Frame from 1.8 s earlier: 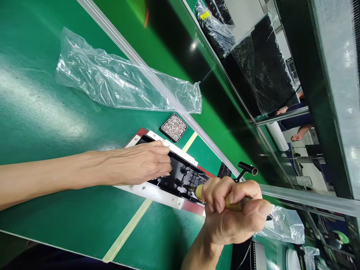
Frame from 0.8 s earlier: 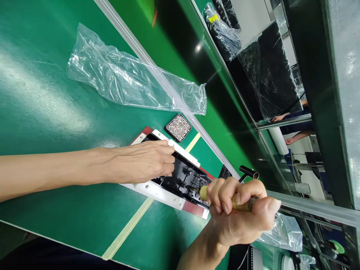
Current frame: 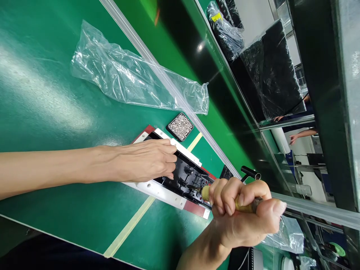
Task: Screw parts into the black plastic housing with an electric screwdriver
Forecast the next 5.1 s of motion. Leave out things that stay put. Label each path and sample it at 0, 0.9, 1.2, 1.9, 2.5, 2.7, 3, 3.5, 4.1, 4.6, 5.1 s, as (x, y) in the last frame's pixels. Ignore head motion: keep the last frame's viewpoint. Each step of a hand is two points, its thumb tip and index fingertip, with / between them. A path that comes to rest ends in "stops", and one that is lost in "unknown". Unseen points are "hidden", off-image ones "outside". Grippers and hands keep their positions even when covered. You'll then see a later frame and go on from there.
left hand: (175, 172)/(160, 173) (168, 166)/(163, 175) stops
right hand: (282, 191)/(243, 209) (277, 190)/(241, 207) (281, 192)/(241, 206) (282, 191)/(241, 207) (282, 189)/(241, 206) (278, 189)/(242, 208) (275, 188)/(241, 206) (278, 189)/(242, 206) (277, 188)/(241, 206) (279, 189)/(241, 206) (276, 189)/(243, 208)

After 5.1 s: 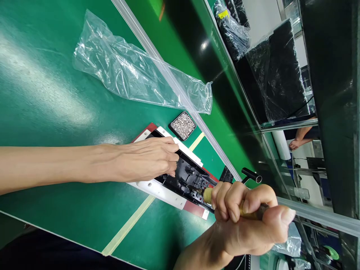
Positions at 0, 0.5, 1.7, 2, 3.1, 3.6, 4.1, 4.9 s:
right hand: (284, 196)/(247, 214) (281, 195)/(247, 215) (275, 195)/(247, 213) (280, 196)/(248, 214) (277, 196)/(247, 214) (273, 197)/(246, 215) (271, 196)/(246, 214) (289, 195)/(246, 218)

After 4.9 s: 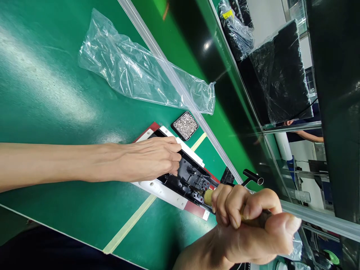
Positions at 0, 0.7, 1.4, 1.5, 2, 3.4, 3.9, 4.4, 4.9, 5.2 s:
right hand: (296, 199)/(249, 221) (291, 198)/(249, 220) (303, 207)/(247, 222) (305, 207)/(246, 222) (302, 206)/(247, 222) (285, 199)/(249, 226) (301, 204)/(248, 226) stops

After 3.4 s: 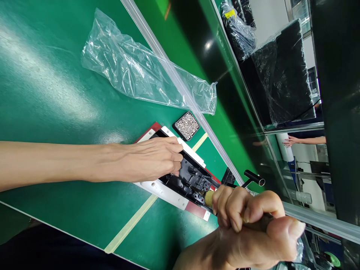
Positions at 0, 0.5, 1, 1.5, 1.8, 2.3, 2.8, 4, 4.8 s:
right hand: (288, 202)/(251, 228) (305, 208)/(250, 228) (303, 208)/(250, 229) (301, 207)/(251, 230) (303, 207)/(249, 229) (306, 210)/(251, 231) (310, 211)/(253, 230) (305, 210)/(251, 231) (309, 212)/(251, 231)

